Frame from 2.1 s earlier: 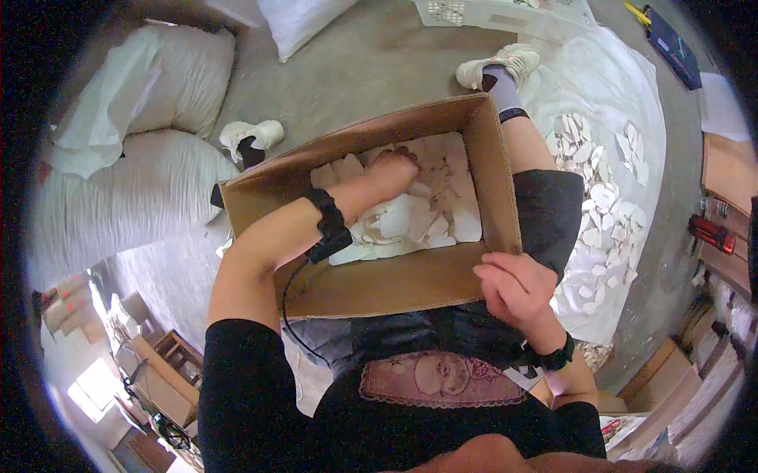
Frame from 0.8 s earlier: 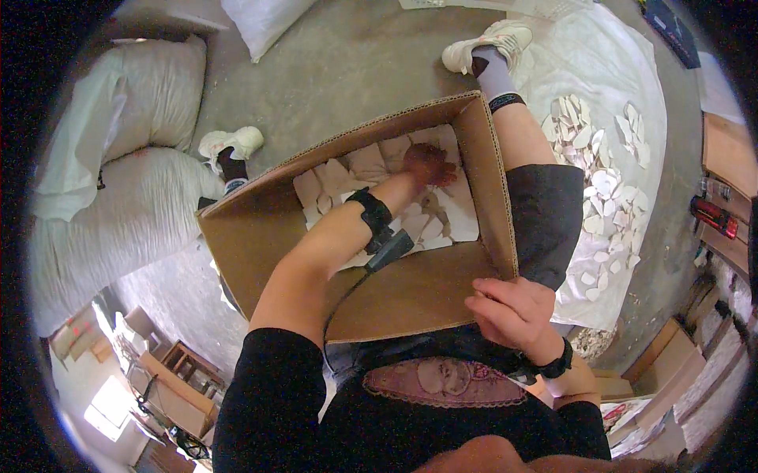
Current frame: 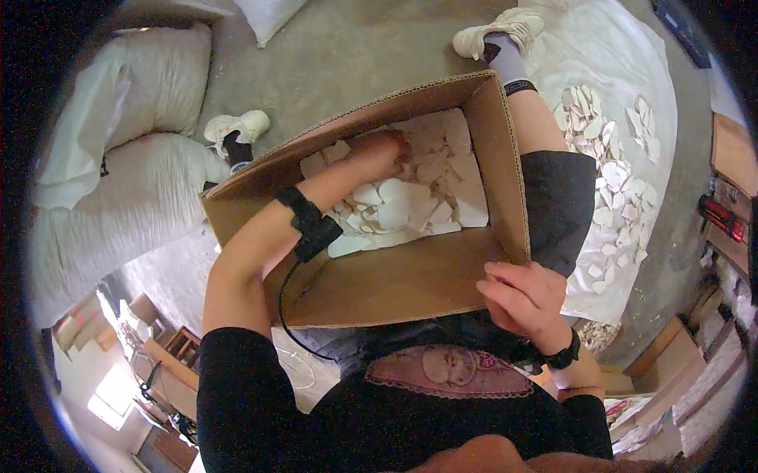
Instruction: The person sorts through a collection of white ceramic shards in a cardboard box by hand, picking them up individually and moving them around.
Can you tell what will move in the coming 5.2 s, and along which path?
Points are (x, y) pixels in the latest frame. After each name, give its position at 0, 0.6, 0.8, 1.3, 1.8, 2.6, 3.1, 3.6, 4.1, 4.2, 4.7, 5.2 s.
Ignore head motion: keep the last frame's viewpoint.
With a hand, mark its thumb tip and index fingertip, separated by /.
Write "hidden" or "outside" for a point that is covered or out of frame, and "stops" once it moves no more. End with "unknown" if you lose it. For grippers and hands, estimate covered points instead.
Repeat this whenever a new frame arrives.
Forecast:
angular white ceramic shard: hidden hidden hidden hidden hidden hidden hidden hidden (403, 168) (395, 169) (411, 141) (411, 130)
left hand: (398, 166)/(404, 159) (411, 131)/(411, 128) (417, 129)/(418, 128) (399, 138)/(401, 139) (422, 127)/(419, 132) (429, 129)/(423, 135) (422, 122)/(421, 125) (427, 137)/(431, 138) (390, 165)/(396, 155) (383, 169)/(391, 159) (402, 139)/(407, 146) (422, 143)/(429, 141)

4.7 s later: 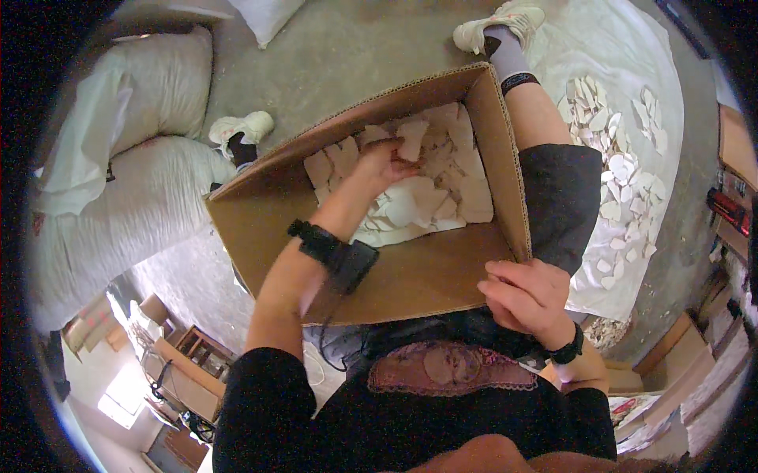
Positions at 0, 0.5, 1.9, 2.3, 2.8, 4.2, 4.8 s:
open cardboard box: (384, 201) (382, 198) (366, 209) (380, 206) (374, 208) (380, 202) (379, 201)
tapered white ceramic shard: hidden hidden (371, 135) (432, 154) (453, 189) hidden hidden
left hand: (403, 136)/(408, 143) (425, 140)/(432, 138) (370, 144)/(361, 141) (428, 158)/(423, 146) (447, 180)/(452, 168) (463, 155)/(457, 142) (462, 152)/(455, 146)

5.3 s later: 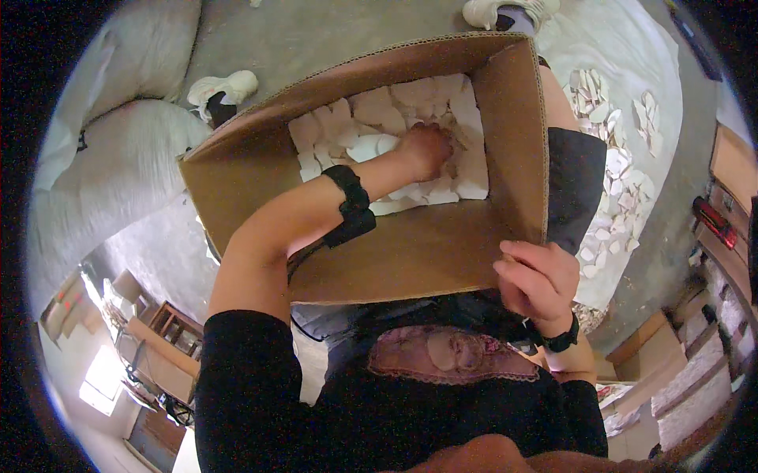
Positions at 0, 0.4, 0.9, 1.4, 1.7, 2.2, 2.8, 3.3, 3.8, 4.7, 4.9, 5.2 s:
open cardboard box: (381, 168) (383, 168) (387, 166) (382, 168) (380, 170) (382, 169) (383, 170) (379, 172) (381, 173) (368, 183) (375, 178) (373, 175)
broad white ceramic shard: hidden hidden hidden hidden hidden (474, 165) (468, 175) (475, 183) stops
rounded white ceramic shard: hidden hidden hidden hidden hidden hidden (364, 153) (364, 153) (364, 153) (365, 156) (377, 152) (372, 116)
left hand: (435, 166)/(436, 154) (456, 163)/(457, 152) (474, 146)/(466, 145) (463, 153)/(458, 146) (441, 175)/(447, 170) (446, 155)/(455, 148) (457, 164)/(470, 154) (468, 181)/(471, 171) (464, 177)/(463, 172) (354, 153)/(346, 146) (373, 153)/(363, 152) (361, 120)/(358, 117)
right hand: (499, 272)/(500, 267) (506, 266)/(501, 268) (501, 271)/(501, 268) (498, 275)/(499, 270) (502, 271)/(500, 267) (509, 264)/(506, 267) (503, 267)/(504, 266) (505, 271)/(506, 266) (506, 268)/(507, 261) (520, 256)/(511, 261) (507, 260)/(506, 263) (506, 260)/(505, 263)

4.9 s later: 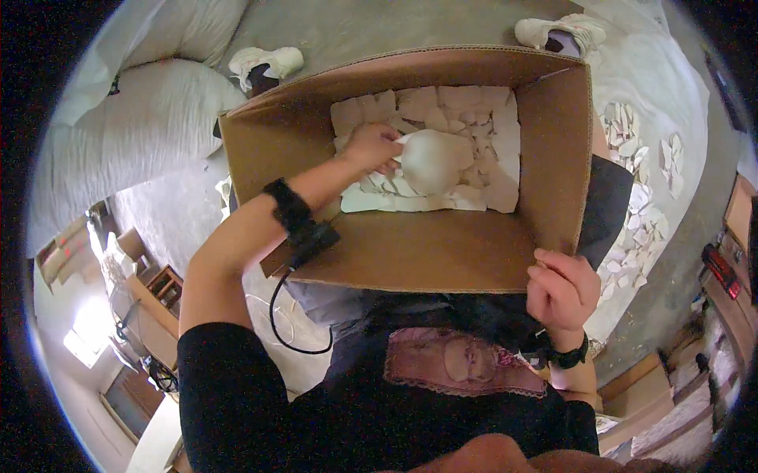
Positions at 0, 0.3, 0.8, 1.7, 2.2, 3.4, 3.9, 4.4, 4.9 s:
rounded white ceramic shard: (416, 147) (415, 112) (454, 104) (441, 98) (441, 98) hidden hidden hidden hidden
large white ceramic shard: hidden hidden hidden hidden hidden (447, 108) (454, 121) (350, 175) (347, 174)
left hand: (409, 149)/(398, 146) (402, 114)/(398, 111) (434, 102)/(435, 100) (418, 95)/(416, 96) (427, 114)/(406, 90) (434, 132)/(423, 121) (432, 108)/(430, 105) (365, 165)/(391, 166) (345, 157)/(372, 151)

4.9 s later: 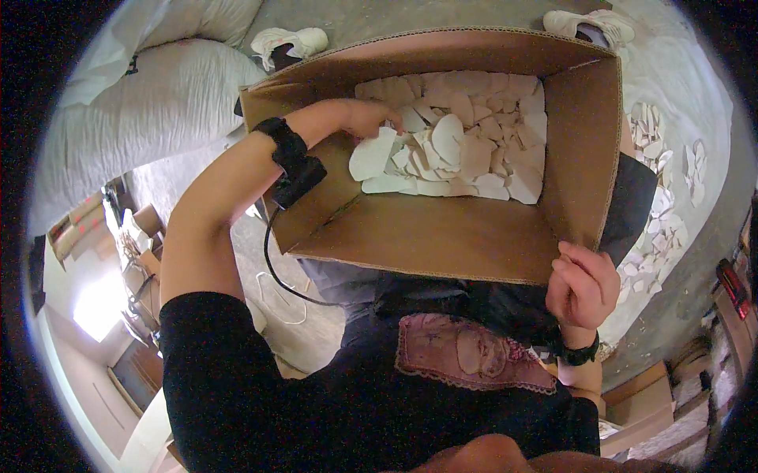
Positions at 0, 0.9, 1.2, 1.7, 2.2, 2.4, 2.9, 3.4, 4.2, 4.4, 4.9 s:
large white ceramic shard: (372, 155) (387, 181) (396, 187) (400, 155) (369, 117) (369, 106) stops
left hand: (370, 137)/(398, 134) (374, 164)/(392, 165) (377, 178)/(411, 177) (403, 156)/(427, 145) (356, 116)/(363, 106) (366, 112)/(364, 100) (386, 118)/(361, 95) (391, 128)/(365, 99) (384, 121)/(369, 105) (342, 100)/(346, 99) (437, 131)/(434, 115)

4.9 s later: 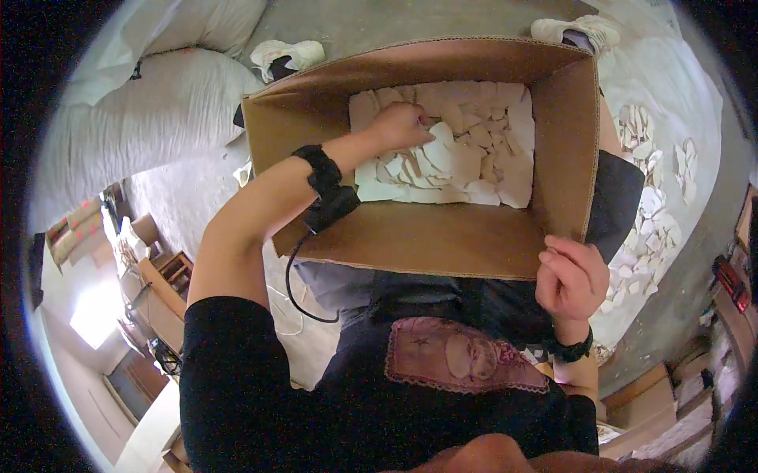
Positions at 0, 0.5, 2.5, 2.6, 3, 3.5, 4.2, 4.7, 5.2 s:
open cardboard box: (432, 161) (435, 160) (438, 158) (436, 159) (447, 156) (446, 154) (438, 160) (432, 163) (431, 167)
oval white ceramic shard: (439, 147) (410, 134) hidden hidden hidden hidden hidden hidden hidden
left hand: (428, 139)/(424, 124) (410, 119)/(412, 116) (366, 138)/(364, 137) (365, 135)/(364, 134) (394, 146)/(396, 137) (474, 159)/(481, 145) (378, 161)/(387, 165) (370, 186)/(376, 186) (362, 165)/(365, 163)
right hand: (546, 256)/(543, 255) (541, 259)/(545, 254) (541, 271)/(543, 259) (540, 273)/(543, 259) (537, 270)/(544, 257) (537, 264)/(541, 259) (542, 261)/(546, 257) stops

